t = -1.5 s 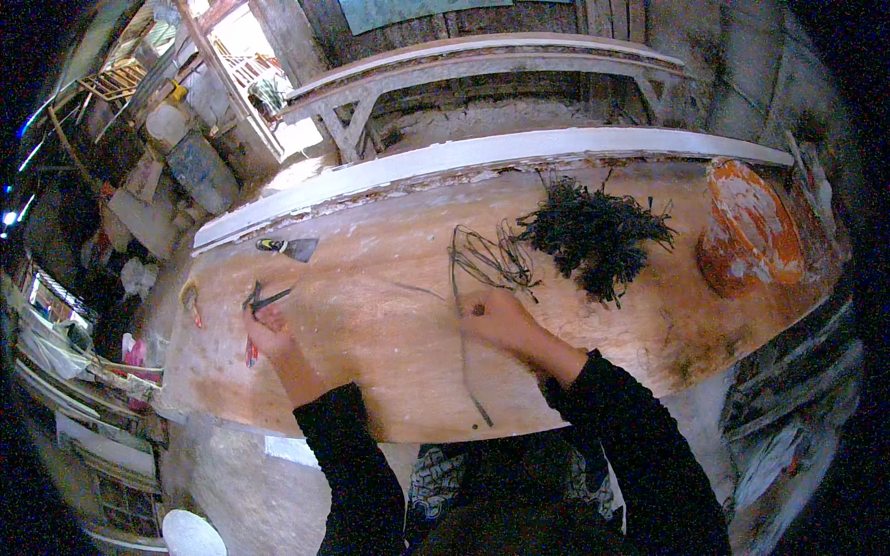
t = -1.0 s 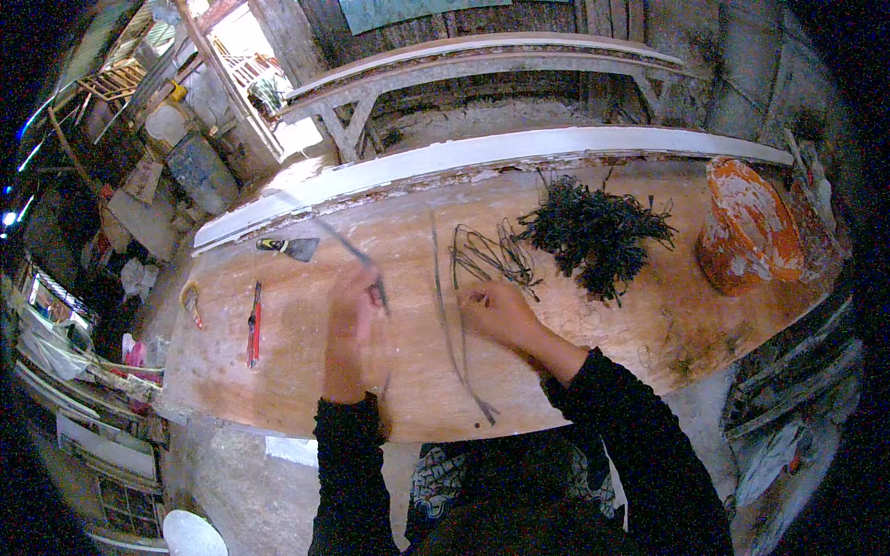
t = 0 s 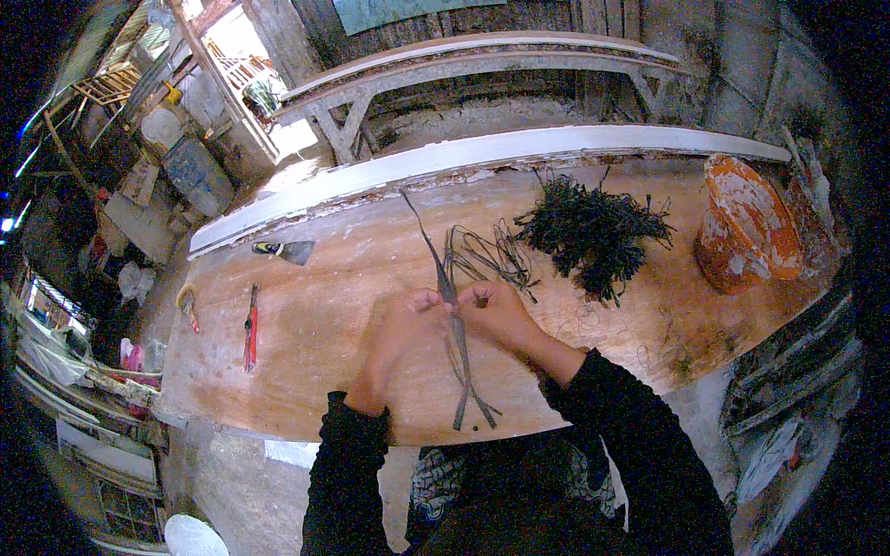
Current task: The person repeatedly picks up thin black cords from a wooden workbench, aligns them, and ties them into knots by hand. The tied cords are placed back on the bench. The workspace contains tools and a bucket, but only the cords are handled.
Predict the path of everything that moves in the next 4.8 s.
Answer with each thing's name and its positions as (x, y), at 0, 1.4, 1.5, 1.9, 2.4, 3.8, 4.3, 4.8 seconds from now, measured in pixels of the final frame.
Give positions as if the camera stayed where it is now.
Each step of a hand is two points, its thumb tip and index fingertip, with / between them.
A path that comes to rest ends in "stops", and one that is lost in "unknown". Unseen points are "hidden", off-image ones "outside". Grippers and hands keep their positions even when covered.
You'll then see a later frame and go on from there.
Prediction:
flat black cord strip: (449, 297) (266, 309) (256, 318) (329, 293) (377, 301) (393, 305) stops
thin black cord: hidden (438, 307) (447, 294) (460, 283) (473, 284) (402, 308) (431, 279) (464, 288)
left hand: (448, 308)/(448, 310) (237, 305)/(242, 306) (234, 312)/(238, 313) (320, 274)/(319, 270) (376, 288)/(366, 271) (342, 267)/(359, 269) (397, 275)/(411, 281) (448, 304)/(451, 316)
right hand: (457, 309)/(461, 313) (453, 320)/(472, 320) (457, 318)/(473, 317) (462, 306)/(471, 312) (463, 305)/(464, 298) (457, 312)/(455, 306) (487, 280)/(463, 269) (482, 266)/(477, 268)

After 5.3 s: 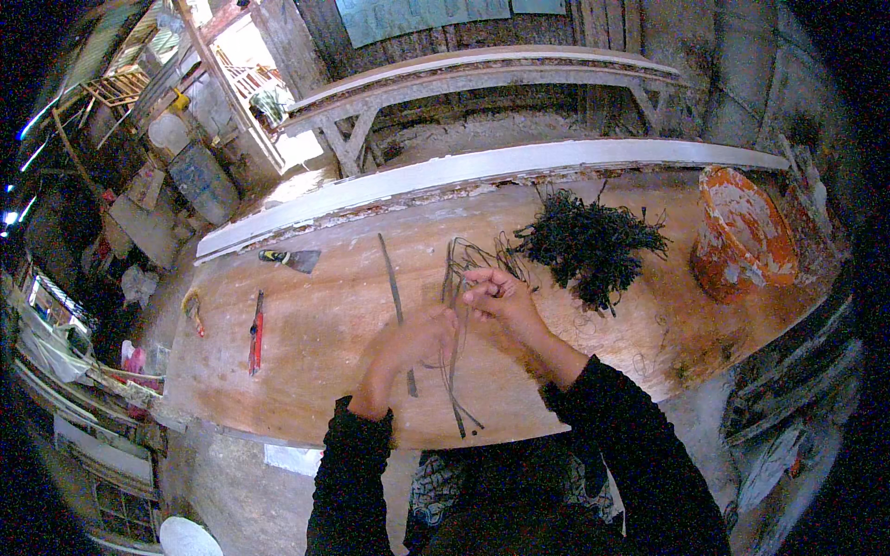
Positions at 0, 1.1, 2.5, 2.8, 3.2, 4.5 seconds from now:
thin black cord: (460, 309) (464, 310) (455, 274) (469, 271) (463, 292) (468, 289)
left hand: (451, 320)/(456, 327) (455, 321)/(458, 331) (401, 282)/(403, 276) (465, 280)/(473, 280) (455, 280)/(460, 282) (466, 290)/(453, 274)
right hand: (470, 293)/(466, 276) (469, 292)/(467, 283) (515, 251)/(521, 253) (485, 279)/(486, 276) (469, 301)/(469, 295) (482, 289)/(482, 286)

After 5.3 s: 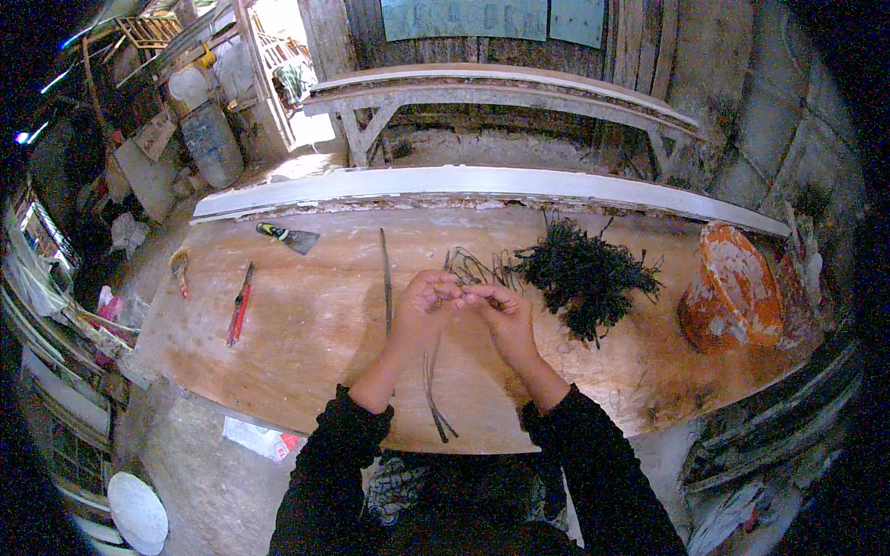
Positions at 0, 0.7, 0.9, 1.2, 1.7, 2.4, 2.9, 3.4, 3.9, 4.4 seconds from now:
thin black cord: (462, 293) (462, 293) (465, 295) (468, 294) (466, 295) (442, 299) (471, 288) (448, 284) (488, 298) (421, 291)
left hand: (460, 303)/(452, 280) (457, 297)/(449, 285) (459, 298)/(457, 294) (463, 303)/(463, 293) (461, 299)/(461, 294) (435, 283)/(433, 273) (457, 303)/(453, 276) (422, 281)/(416, 271) (466, 343)/(467, 325) (399, 266)/(396, 264)
right hand: (471, 299)/(465, 293) (469, 298)/(466, 300) (475, 296)/(467, 299) (476, 296)/(472, 297) (471, 298)/(471, 296) (450, 317)/(455, 312) (495, 278)/(498, 287) (482, 297)/(471, 284) (498, 280)/(508, 264) (452, 323)/(445, 321)

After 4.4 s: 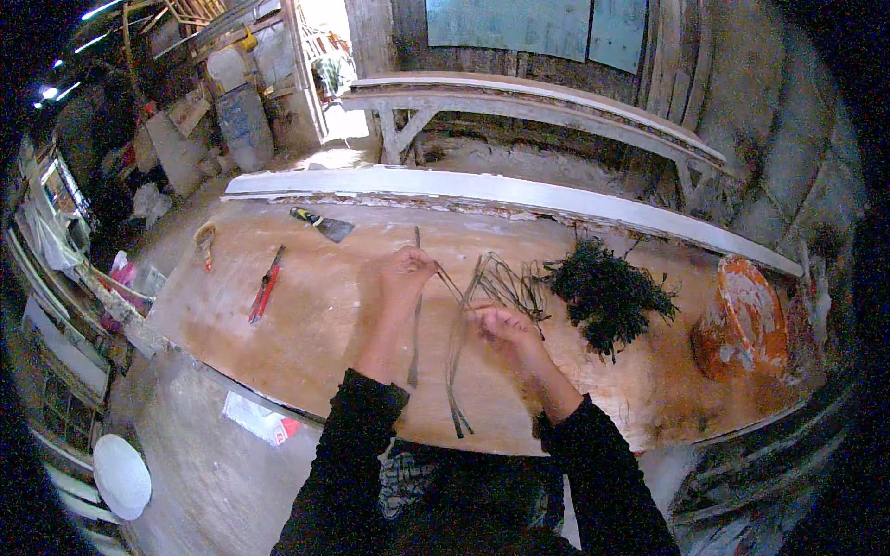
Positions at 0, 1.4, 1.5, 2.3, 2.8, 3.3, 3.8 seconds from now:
thin black cord: (455, 289) (461, 308) (461, 309) (521, 301) (447, 302) (527, 308) (471, 290)
left hand: (435, 264)/(432, 261) (456, 280)/(454, 277) (459, 281)/(457, 278) (490, 324)/(487, 322) (446, 276)/(446, 275) (503, 343)/(501, 340) (449, 279)/(443, 279)
right hand: (483, 322)/(476, 320) (466, 354)/(469, 349) (467, 354)/(471, 350) (538, 288)/(542, 281) (462, 353)/(456, 348) (547, 287)/(549, 279) (506, 314)/(506, 316)

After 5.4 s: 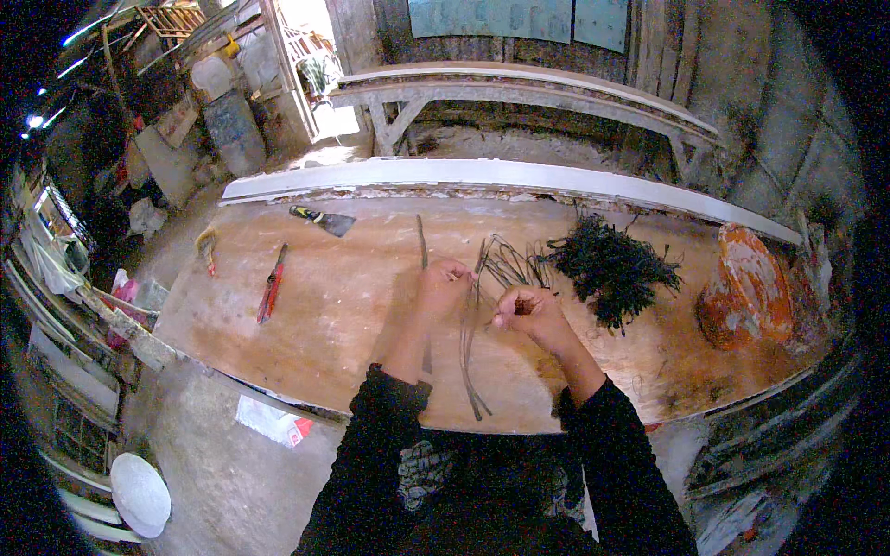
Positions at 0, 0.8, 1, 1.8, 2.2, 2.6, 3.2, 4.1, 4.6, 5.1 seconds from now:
thin black cord: (483, 297) (482, 274) (466, 282) (525, 278) (472, 288) (488, 281) (539, 294) (458, 276) (523, 282) (517, 275)
flat black cord strip: (467, 334) (467, 334) (467, 334) (467, 334) (467, 334) (467, 334) (467, 334) (467, 334) (463, 321) (452, 320)
left hand: (472, 277)/(467, 278) (455, 261)/(454, 261) (454, 261)/(452, 260) (503, 301)/(501, 298) (458, 262)/(454, 259) (470, 270)/(467, 266) (535, 327)/(531, 328) (429, 241)/(436, 247) (475, 295)/(465, 293) (480, 271)/(478, 268)
right hand: (499, 320)/(504, 315) (512, 293)/(512, 290) (488, 326)/(483, 320) (547, 266)/(549, 262) (490, 325)/(491, 322) (509, 293)/(517, 293) (540, 265)/(543, 261) (485, 308)/(490, 312) (529, 276)/(537, 273) (523, 274)/(529, 246)

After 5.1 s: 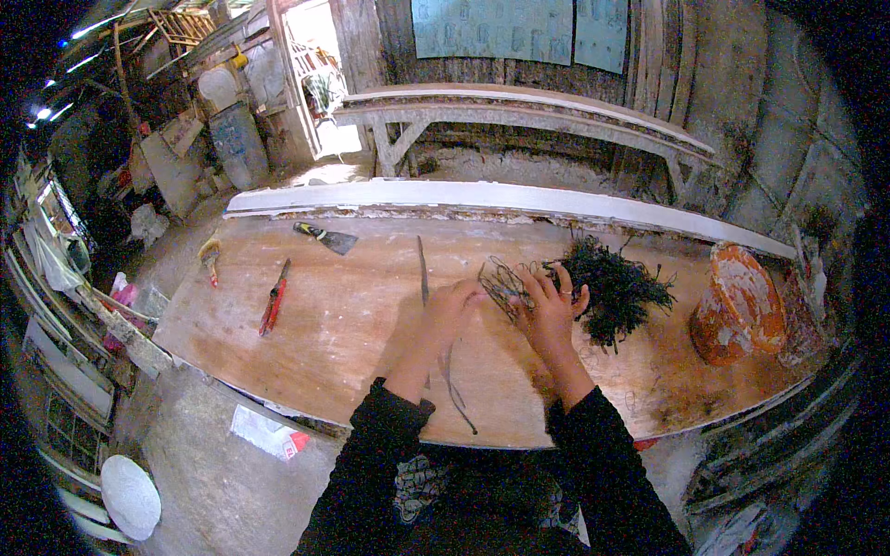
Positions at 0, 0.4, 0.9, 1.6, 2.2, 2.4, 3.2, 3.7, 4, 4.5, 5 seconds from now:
flat black cord strip: (452, 341) (468, 298) (488, 286) (505, 235) (513, 229) (522, 231) (494, 232) (476, 234) (476, 232) (458, 222) (475, 221)
left hand: (479, 295)/(477, 291) (472, 293)/(471, 285) (471, 292)/(472, 284) (476, 296)/(473, 295) (491, 308)/(492, 303) (494, 309)/(496, 305) (493, 304)/(495, 307) (489, 297)/(493, 301) (491, 298)/(493, 304) (488, 294)/(490, 297) (491, 296)/(489, 298)
right hand: (521, 298)/(526, 271) (524, 288)/(519, 302) (584, 267)/(575, 259) (535, 287)/(534, 279) (503, 310)/(506, 310) (503, 311)/(509, 310) (499, 316)/(504, 315) (496, 324)/(493, 310) (505, 308)/(506, 305) (503, 311)/(502, 304) (501, 311)/(501, 312)

